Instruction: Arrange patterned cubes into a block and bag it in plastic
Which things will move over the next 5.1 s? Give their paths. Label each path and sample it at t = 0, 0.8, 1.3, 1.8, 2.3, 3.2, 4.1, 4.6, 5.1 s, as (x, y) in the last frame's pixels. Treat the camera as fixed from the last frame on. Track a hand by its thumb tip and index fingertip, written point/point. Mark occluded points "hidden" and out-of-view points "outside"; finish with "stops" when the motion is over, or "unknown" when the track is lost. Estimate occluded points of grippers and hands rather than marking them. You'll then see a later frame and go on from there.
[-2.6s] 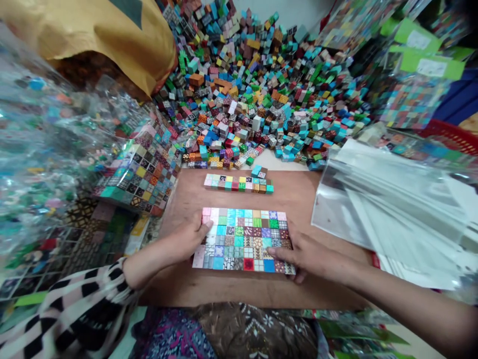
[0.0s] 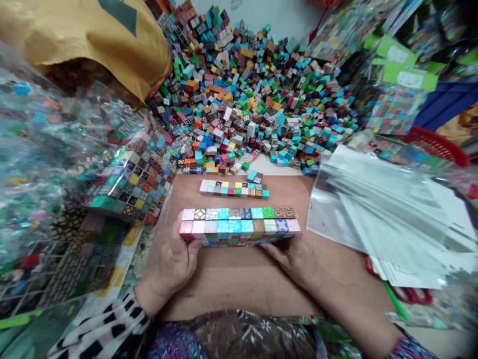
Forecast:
large block of patterned cubes: (239, 229) (240, 236) (242, 239) (243, 245) (243, 245) (243, 245) (243, 245) (243, 245) (245, 257)
two-row strip of patterned cubes: (234, 189) (234, 189) (234, 189) (234, 189) (235, 191) (245, 232) (240, 232) (244, 233) (247, 235)
left hand: (198, 238)/(180, 213) (205, 246)/(197, 223) (199, 253)/(199, 229) (201, 200)/(201, 186) (213, 195)/(214, 183) (201, 245)/(201, 227) (200, 249)/(204, 218) (199, 257)/(198, 206) (165, 223)/(197, 209)
right hand: (266, 244)/(278, 227) (264, 246)/(262, 226) (277, 254)/(267, 231) (273, 201)/(275, 186) (263, 199)/(265, 192) (297, 243)/(294, 219) (295, 250)/(295, 221) (293, 255)/(289, 208) (334, 222)/(290, 208)

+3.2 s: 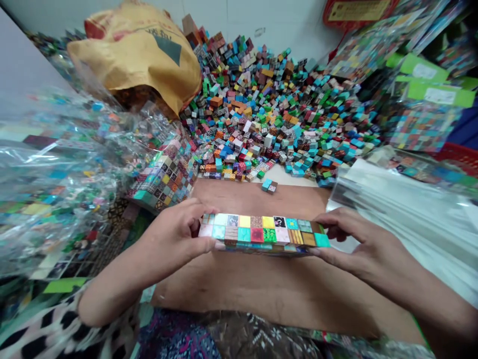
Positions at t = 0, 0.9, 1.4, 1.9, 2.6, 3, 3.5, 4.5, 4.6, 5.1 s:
left hand: (223, 237)/(223, 223) (221, 241)/(225, 216) (219, 248)/(220, 205) (194, 215)/(218, 208) (183, 224)/(215, 214) (207, 231)/(215, 213) unknown
right hand: (311, 247)/(308, 225) (309, 254)/(309, 227) (307, 259)/(304, 215) (349, 230)/(305, 214) (347, 232)/(302, 218) (315, 236)/(302, 220) (332, 235)/(302, 222) (285, 254)/(310, 209) (289, 258)/(305, 208) (285, 252)/(278, 230)

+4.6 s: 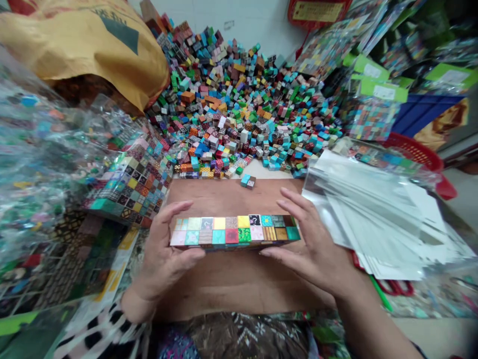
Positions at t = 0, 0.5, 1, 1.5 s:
left hand: (201, 249)/(185, 204) (230, 247)/(222, 226) (228, 244)/(218, 230) (227, 245)/(223, 225)
right hand: (266, 251)/(276, 201) (263, 246)/(255, 226) (256, 248)/(251, 225) (252, 243)/(252, 232)

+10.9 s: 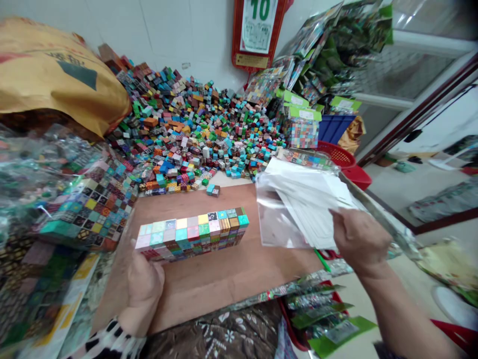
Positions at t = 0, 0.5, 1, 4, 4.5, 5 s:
clear plastic bag: (306, 194) (284, 218) (283, 215) (274, 325) (297, 345) (299, 331)
stack of clear plastic bags: (282, 219) (282, 219) (282, 219) (282, 219) (279, 230) (281, 229)
right hand: (331, 214)/(332, 217) (289, 243)/(292, 253) (287, 237)/(297, 252) (304, 318)/(304, 349) (322, 249)/(329, 252) (313, 247)/(318, 253)

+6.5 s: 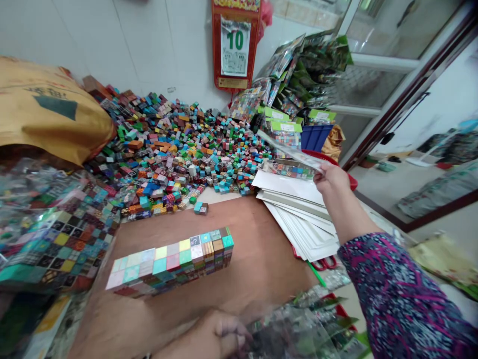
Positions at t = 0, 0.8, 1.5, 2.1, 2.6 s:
clear plastic bag: (280, 329) (279, 344) (276, 332) (221, 345) (246, 318)
stack of clear plastic bags: (291, 154) (285, 181) stops
left hand: (237, 349)/(251, 352) (252, 331)/(255, 345) (210, 313)/(221, 314) (138, 332)/(156, 320) (170, 301)/(158, 352)
right hand: (322, 156)/(318, 157) (277, 254)/(268, 239) (316, 314)/(301, 306) (304, 324)/(296, 301) (313, 306)/(308, 340)

